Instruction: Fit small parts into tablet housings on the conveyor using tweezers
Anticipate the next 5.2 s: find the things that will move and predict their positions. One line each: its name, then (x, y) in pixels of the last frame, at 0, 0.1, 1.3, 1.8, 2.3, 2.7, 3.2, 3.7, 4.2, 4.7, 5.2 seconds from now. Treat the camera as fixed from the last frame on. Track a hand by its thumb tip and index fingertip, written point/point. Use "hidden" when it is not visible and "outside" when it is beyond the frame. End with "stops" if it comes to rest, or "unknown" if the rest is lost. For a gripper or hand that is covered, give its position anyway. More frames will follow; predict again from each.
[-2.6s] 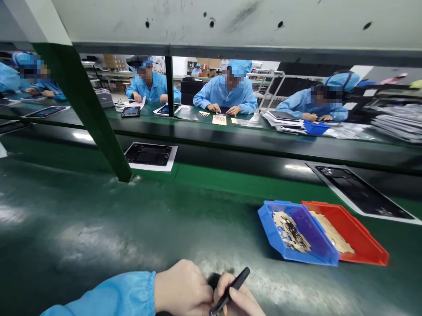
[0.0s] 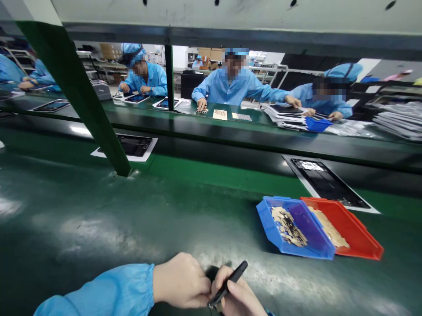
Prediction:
black tweezers: (229, 284) (230, 285) hidden hidden outside hidden (237, 260) outside (202, 237) stops
black tablet housing on white sheet: (328, 183) (328, 183) (317, 185) (316, 183) outside hidden (202, 281) (196, 302) (196, 298) stops
right hand: (228, 280)/(220, 288) (229, 280)/(221, 290) (354, 194)/(356, 192) (347, 193)/(351, 190) outside unknown

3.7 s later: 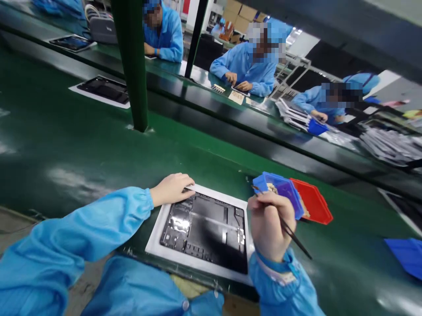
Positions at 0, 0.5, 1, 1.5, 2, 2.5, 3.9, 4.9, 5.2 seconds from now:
black tweezers: (288, 228) (220, 189) (215, 190) (215, 190) (215, 190) (214, 190) (218, 192) (208, 198) (215, 199)
left hand: (193, 189)/(192, 185) (187, 188)/(187, 189) (183, 189)/(180, 191) (183, 189)/(180, 191) (183, 189)/(181, 191) (182, 190)/(187, 190) (180, 190)/(189, 191) (174, 196)/(182, 193) (175, 196)/(183, 191)
right hand: (266, 200)/(256, 196) (216, 183)/(211, 184) (203, 185)/(206, 190) (202, 186)/(205, 190) (201, 186)/(205, 190) (200, 186)/(204, 191) (206, 187)/(208, 192) (196, 192)/(193, 188) (204, 191)/(200, 188)

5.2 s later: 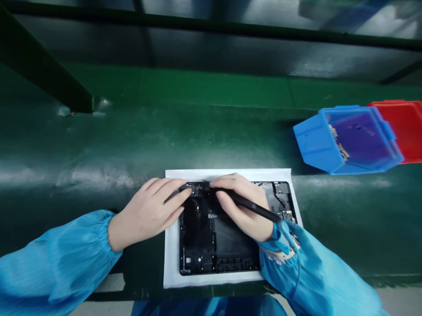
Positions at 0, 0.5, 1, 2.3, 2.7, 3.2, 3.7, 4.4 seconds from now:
black tweezers: (245, 203) (204, 228) (213, 214) (275, 237) (410, 309) (328, 248) (341, 245) (348, 132)
black tablet housing on white sheet: (233, 227) (233, 227) (233, 227) (233, 227) (246, 240) (230, 92) (252, 70) (164, 45)
left hand: (179, 204)/(189, 191) (184, 209)/(191, 189) (198, 229)/(196, 189) (185, 207)/(197, 190) (227, 187)/(223, 177) (204, 51)/(206, 58) (222, 23)/outside (239, 183)/(248, 174)
right hand: (221, 191)/(212, 188) (204, 203)/(208, 209) (205, 186)/(205, 188) (252, 201)/(242, 202) (366, 241)/(348, 237) (329, 222)/(302, 216) (336, 226)/(307, 216) (345, 137)/(342, 135)

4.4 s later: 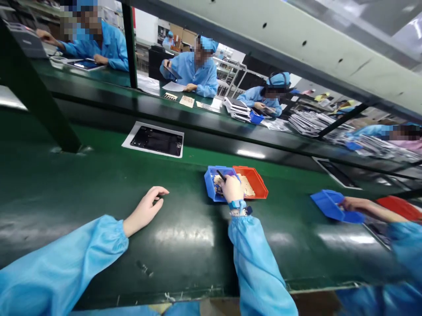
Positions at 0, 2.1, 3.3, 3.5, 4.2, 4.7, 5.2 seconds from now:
black tweezers: (222, 176) hidden (186, 213) (188, 212) (183, 216) (227, 242) (230, 234)
small black flex part with wire: hidden (172, 205) (171, 211) (173, 210) (169, 211) (239, 273) (240, 259)
small beige backing paper: hidden hidden hidden hidden (167, 209) (213, 175) hidden
left hand: (160, 199)/(167, 194) (167, 204)/(169, 210) (168, 207)/(167, 213) (167, 208)/(169, 208) (163, 205)/(165, 208) (209, 174)/(208, 175) (244, 172)/(241, 167)

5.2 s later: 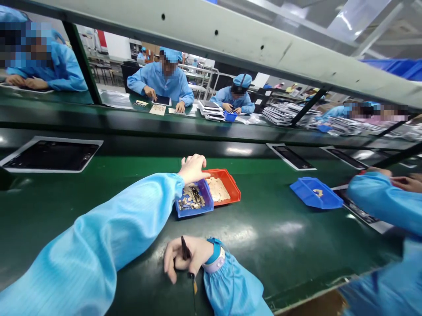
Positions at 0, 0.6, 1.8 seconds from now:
black tweezers: (187, 254) (139, 240) (133, 236)
small black flex part with wire: (195, 286) (125, 275) (100, 250)
left hand: (207, 174)/(204, 170) (117, 258)/(126, 265) (97, 245)/(88, 257)
right hand: (190, 280)/(168, 269) (120, 273)/(124, 218) (123, 237)/(121, 236)

